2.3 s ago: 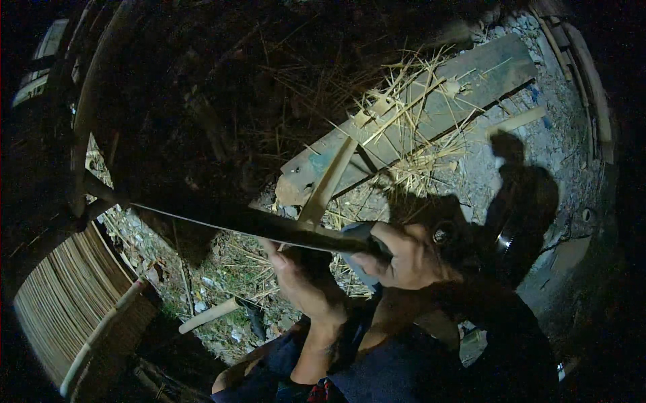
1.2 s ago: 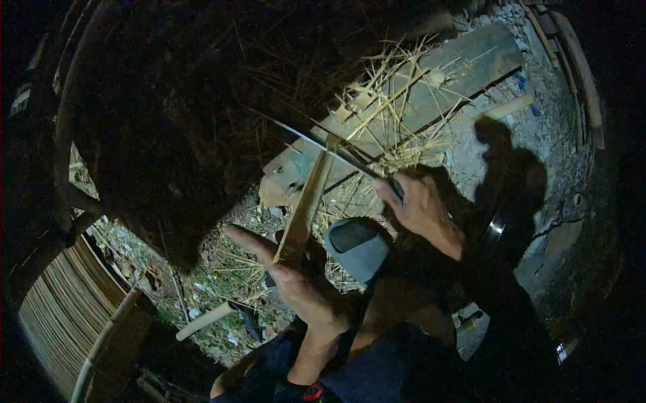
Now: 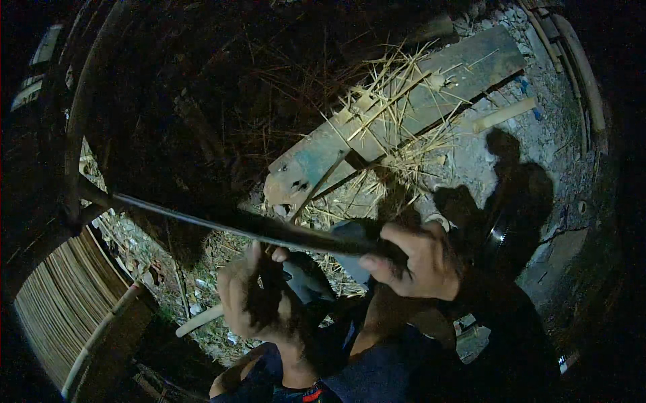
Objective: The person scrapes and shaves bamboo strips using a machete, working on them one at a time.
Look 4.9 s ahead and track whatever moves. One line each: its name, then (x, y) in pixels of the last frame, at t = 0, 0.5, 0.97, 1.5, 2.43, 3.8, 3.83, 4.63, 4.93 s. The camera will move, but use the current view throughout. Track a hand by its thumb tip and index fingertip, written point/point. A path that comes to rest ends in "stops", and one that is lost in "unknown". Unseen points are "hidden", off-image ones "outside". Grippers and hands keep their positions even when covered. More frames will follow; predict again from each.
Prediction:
machete: (268, 230) (279, 237) (311, 196) (357, 165) (281, 223) (384, 154) (375, 151) (364, 171) (364, 171)
flat bamboo strip: (306, 201) (298, 202) (297, 204) (297, 206) (289, 188) (250, 183) (234, 177) hidden hidden
left hand: (268, 260)/(248, 248) (256, 262)/(241, 246) (257, 256)/(242, 243) (261, 256)/(239, 242) (237, 236)/(240, 233) (190, 239)/(193, 228) (183, 236)/(187, 225) (221, 181)/(217, 176) (200, 192)/(195, 190)
right hand: (364, 262)/(375, 242) (364, 265)/(387, 250) (382, 244)/(404, 232) (411, 212)/(426, 210) (369, 255)/(385, 234) (422, 196)/(434, 197) (422, 194)/(435, 194) (442, 189)/(453, 187) (487, 122)/(495, 138)

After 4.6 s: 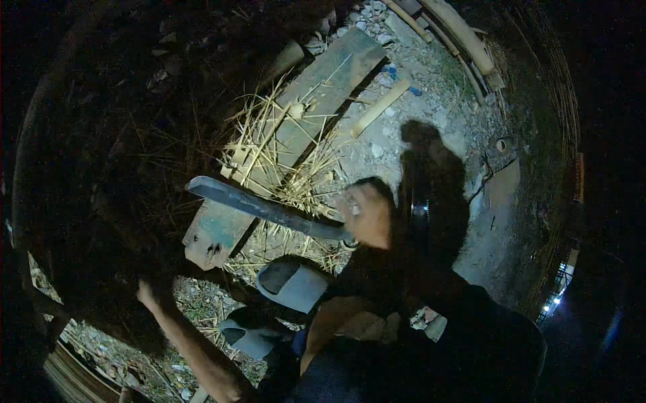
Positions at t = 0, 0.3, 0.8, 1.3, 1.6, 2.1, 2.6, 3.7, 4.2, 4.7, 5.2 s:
machete: (273, 212) (273, 212) (273, 212) (270, 199) (279, 195) (236, 229) (241, 217) (249, 209) (269, 179) (268, 177) (233, 211)
flat bamboo strip: (381, 107) (381, 107) (318, 125) (155, 283) (164, 269) (170, 267) (170, 250) (179, 267) (199, 247) (177, 255) (171, 266)
left hand: (153, 265)/(148, 262) (138, 280)/(134, 280) (112, 279)/(102, 249) (127, 337)/(142, 317) (138, 314)/(165, 306) (151, 320)/(178, 314) (153, 322)/(180, 310) (143, 327)/(150, 304) (182, 279)/(173, 279) (173, 244)/(155, 234) (149, 295)/(154, 277)
right hand: (342, 200)/(352, 194) (369, 120)/(382, 132) (329, 169)/(326, 155) (300, 239)/(304, 202) (315, 241)/(321, 212) (259, 243)/(272, 233) (265, 240)/(281, 230) (270, 220)/(287, 223) (297, 202)/(310, 233) (306, 211)/(312, 226) (287, 240)/(292, 235)

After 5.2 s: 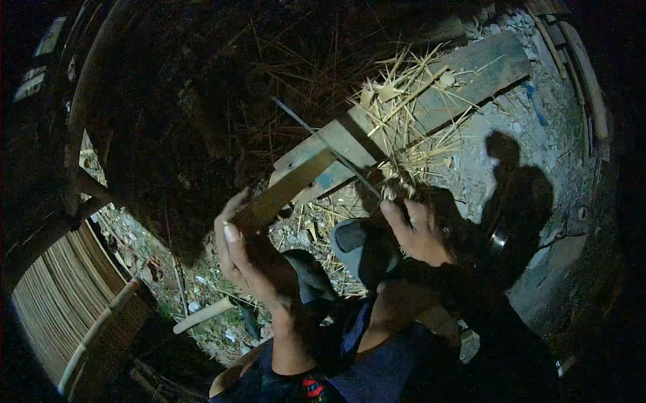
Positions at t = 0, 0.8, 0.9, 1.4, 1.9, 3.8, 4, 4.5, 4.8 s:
machete: (335, 153) (283, 228) (281, 243) (288, 231) (278, 251) (302, 210) (279, 254) (265, 255) (293, 204)
flat bamboo strip: (283, 193) (290, 205) (299, 206) (301, 204) (282, 212) (312, 202) (305, 213) (294, 220) (316, 217)
left hand: (230, 215)/(241, 196) (261, 264)/(250, 265) (254, 267)/(243, 263) (241, 275)/(228, 259) (244, 256)/(228, 254) (241, 285)/(248, 264) (238, 294)/(244, 271) (276, 271)/(300, 261) (292, 279)/(312, 257)
right hand: (391, 207)/(395, 204) (370, 260)/(389, 243) (374, 261)/(395, 238) (384, 251)/(404, 235) (367, 273)/(395, 248) (382, 241)/(405, 229) (388, 265)/(411, 242) (383, 270)/(406, 254) (379, 247)/(391, 227)

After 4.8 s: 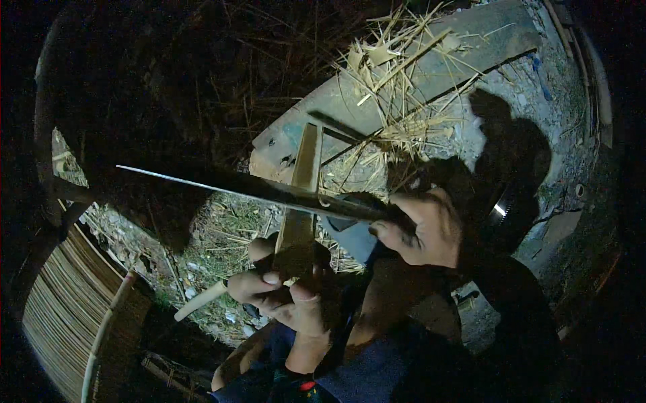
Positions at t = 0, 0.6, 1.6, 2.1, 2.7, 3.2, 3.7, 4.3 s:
machete: (273, 193) (321, 138) (293, 161) (338, 136) (271, 219) (308, 162) (318, 158) (276, 206)
flat bamboo strip: (301, 201) (294, 204) (262, 180) (257, 194) (271, 197) (267, 197) (257, 202) (263, 202)
left hand: (280, 273)/(300, 247) (260, 283)/(259, 251) (207, 260)/(197, 259) (217, 259)/(206, 264) (252, 274)/(240, 271) (237, 265)/(227, 268) (232, 264)/(206, 254) (232, 264)/(213, 256)
right hand: (374, 238)/(387, 212) (388, 183)/(384, 173) (366, 210)/(384, 199) (386, 182)/(405, 183) (376, 232)/(392, 221) (381, 201)/(396, 193) (390, 205)/(410, 202) (367, 226)/(384, 211)

